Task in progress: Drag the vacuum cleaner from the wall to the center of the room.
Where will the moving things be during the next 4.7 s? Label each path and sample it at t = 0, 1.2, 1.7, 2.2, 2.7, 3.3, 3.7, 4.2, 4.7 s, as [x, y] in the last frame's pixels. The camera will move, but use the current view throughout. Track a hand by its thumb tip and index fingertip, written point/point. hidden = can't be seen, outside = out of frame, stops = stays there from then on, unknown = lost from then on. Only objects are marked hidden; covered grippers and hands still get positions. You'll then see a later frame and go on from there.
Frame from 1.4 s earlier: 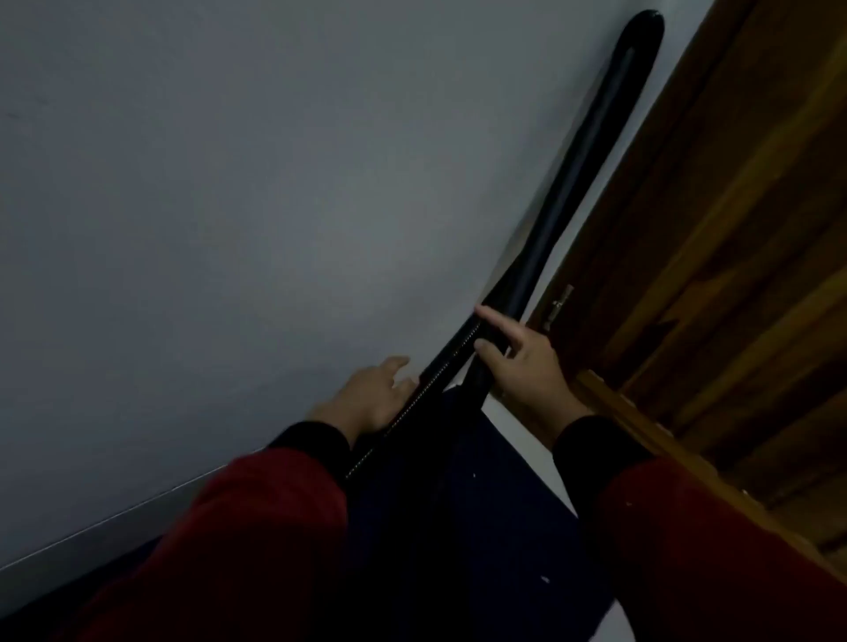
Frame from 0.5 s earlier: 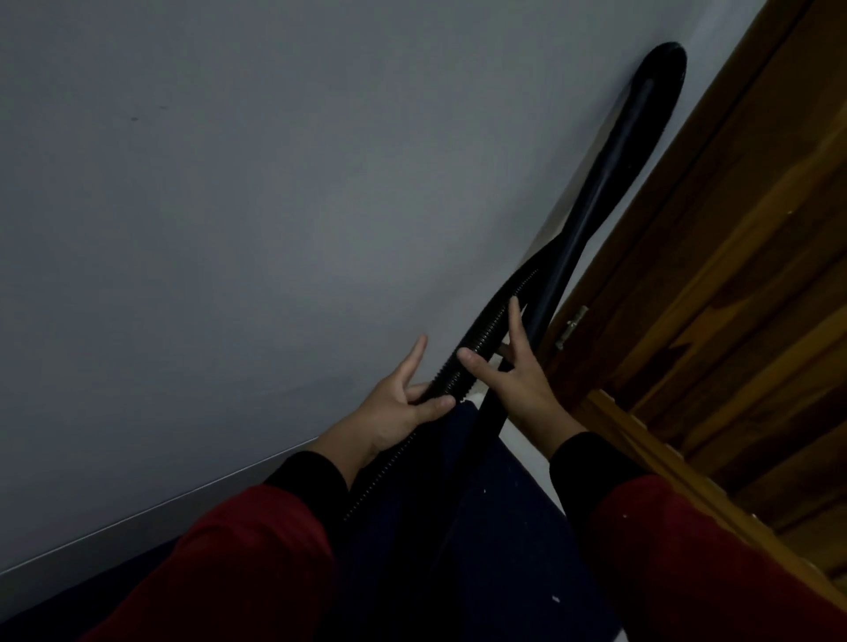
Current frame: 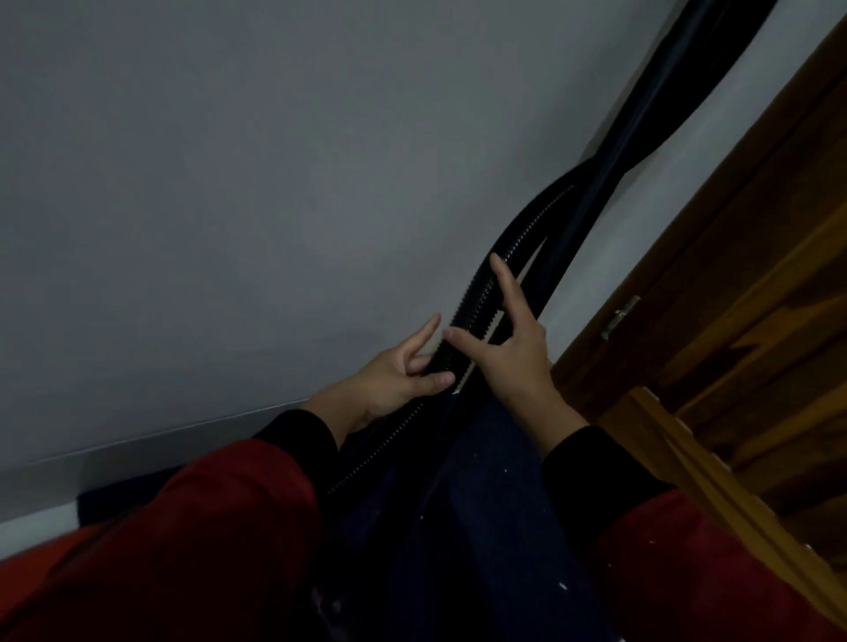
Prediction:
red and black vacuum cleaner body: [40, 567] outside outside hidden hidden hidden hidden hidden hidden
black vacuum wand with hose and nozzle: [529, 298] [112, 255] outside hidden hidden hidden hidden hidden hidden
left hand: [455, 378]/[440, 317] [72, 640]/[84, 551] outside unknown
right hand: [440, 330]/[489, 253] [161, 402]/[19, 317] [78, 430]/outside unknown

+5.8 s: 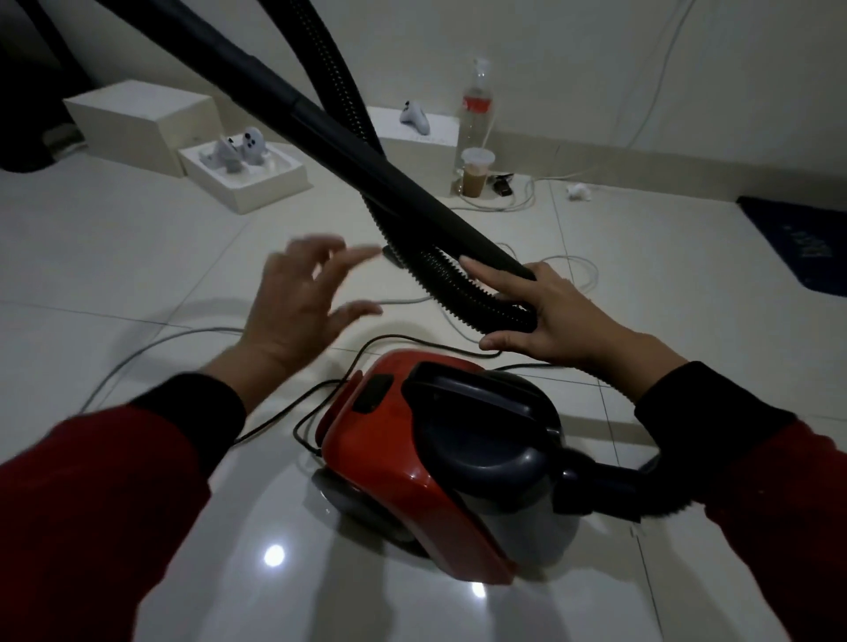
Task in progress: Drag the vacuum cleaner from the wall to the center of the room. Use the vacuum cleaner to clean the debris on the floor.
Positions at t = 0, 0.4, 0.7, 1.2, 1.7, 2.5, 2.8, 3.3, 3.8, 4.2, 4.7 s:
black vacuum wand with hose and nozzle: [417, 212] [467, 200] [617, 128] outside [414, 121] [369, 274] [653, 309] outside outside outside outside
left hand: [388, 310]/[374, 246] [455, 205]/[485, 141] [571, 91]/[574, 29] unknown
right hand: [476, 342]/[463, 256] [517, 299]/[520, 220] [702, 177]/[744, 226] outside [519, 304]/[559, 389] [468, 301]/[520, 355] [690, 311]/[725, 385] outside outside outside outside

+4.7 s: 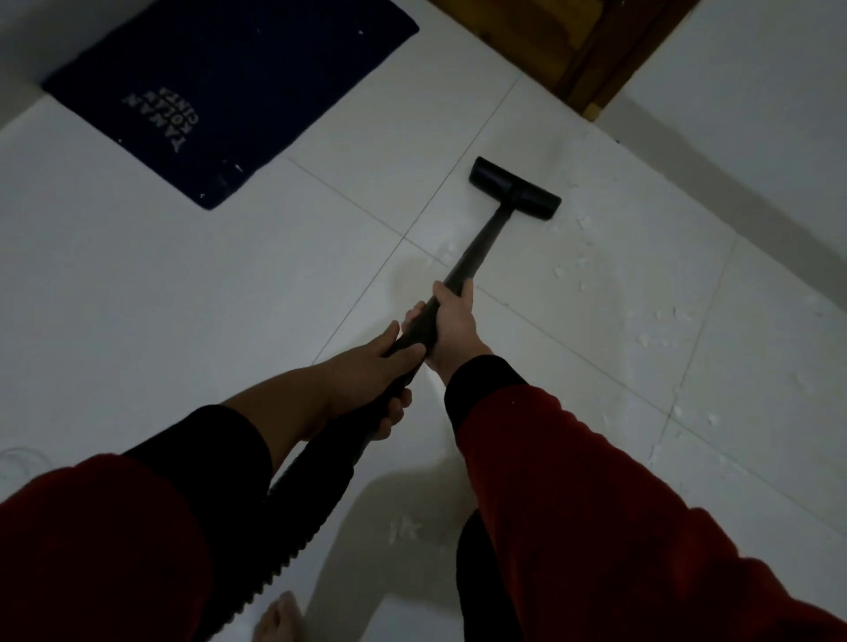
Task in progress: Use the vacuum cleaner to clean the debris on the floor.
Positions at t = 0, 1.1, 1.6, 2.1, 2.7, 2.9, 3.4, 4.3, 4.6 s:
black vacuum wand with hose and nozzle: [426, 324] [585, 189] [594, 241] [544, 303] [504, 373] [519, 387] [509, 497] outside outside
left hand: [424, 342]/[411, 326] [619, 170]/[591, 169] [630, 229]/[598, 222] [569, 309]/[540, 289] [520, 399]/[496, 356] [534, 417]/[505, 367] [540, 567]/[504, 489] outside outside
right hand: [429, 288]/[458, 277] [585, 165]/[602, 166] [593, 216]/[613, 215] [546, 274]/[567, 265] [512, 340]/[543, 332] [524, 354]/[554, 346] [511, 445]/[540, 422] outside outside

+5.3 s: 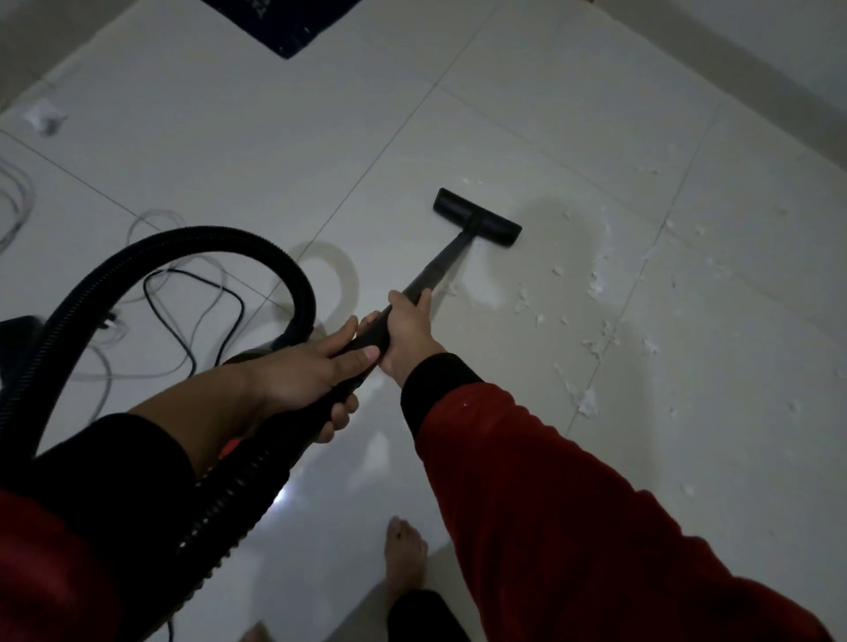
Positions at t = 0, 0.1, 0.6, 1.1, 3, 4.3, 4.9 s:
black vacuum wand with hose and nozzle: [379, 331] [367, 348] [247, 466] [157, 573] outside [327, 452] [474, 290]
left hand: [377, 348]/[369, 304] [366, 365]/[363, 317] [198, 533]/[226, 447] outside/[130, 571] outside [297, 499]/[322, 437] [478, 291]/[476, 272]
right hand: [389, 297]/[425, 290] [380, 309]/[417, 300] [277, 407]/[332, 391] [201, 502]/[273, 480] outside/[63, 599] [354, 412]/[402, 405] [487, 266]/[518, 276]

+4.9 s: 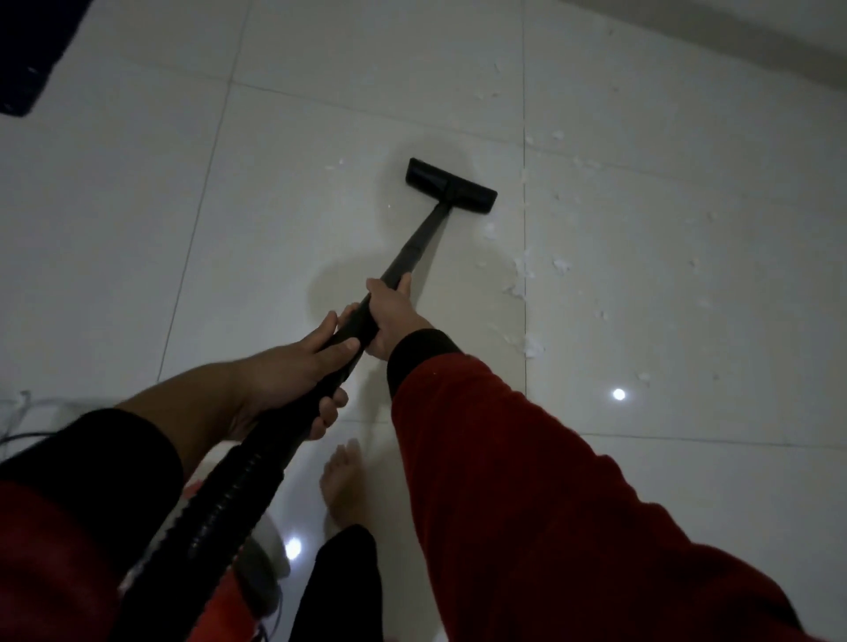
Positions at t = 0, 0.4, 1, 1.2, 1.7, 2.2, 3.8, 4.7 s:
black vacuum wand with hose and nozzle: [363, 322] [378, 190] [428, 69] [430, 38] outside outside [378, 76] [383, 379]
left hand: [361, 336]/[353, 306] [372, 162]/[370, 198] [439, 24]/[436, 52] outside/[447, 19] outside outside [375, 21]/[376, 28] [387, 422]/[401, 402]
right hand: [366, 284]/[406, 275] [380, 163]/[413, 165] [418, 58]/[439, 59] [419, 31]/[438, 33] outside outside [372, 63]/[396, 78] [377, 326]/[411, 311]

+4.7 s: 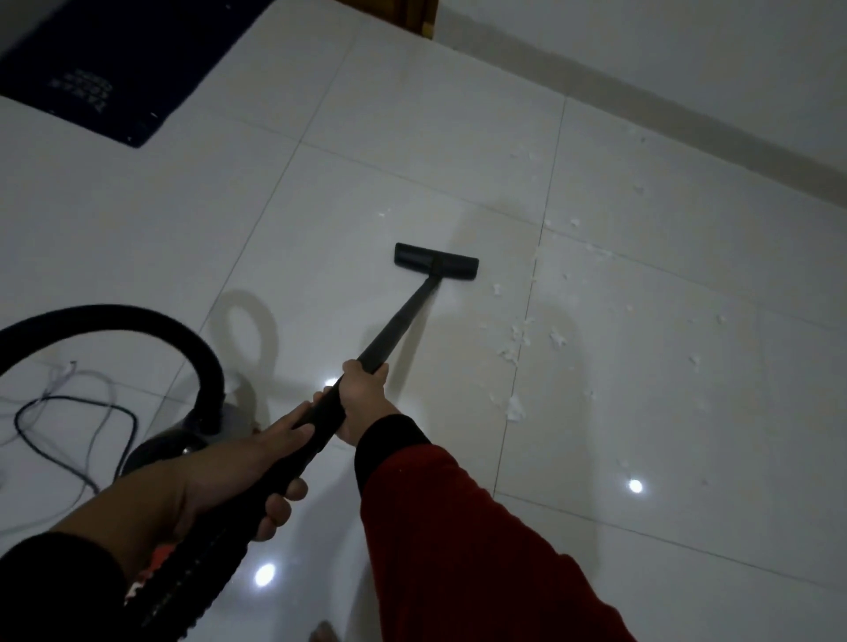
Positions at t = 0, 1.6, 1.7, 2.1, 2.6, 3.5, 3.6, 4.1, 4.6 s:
black vacuum wand with hose and nozzle: [331, 408] outside outside outside outside [456, 550] [464, 522] [468, 382] [464, 290]
right hand: [344, 364]/[380, 358] outside outside outside outside [462, 497]/[489, 481] [469, 472]/[492, 458] [476, 350]/[492, 350] [475, 264]/[498, 272]

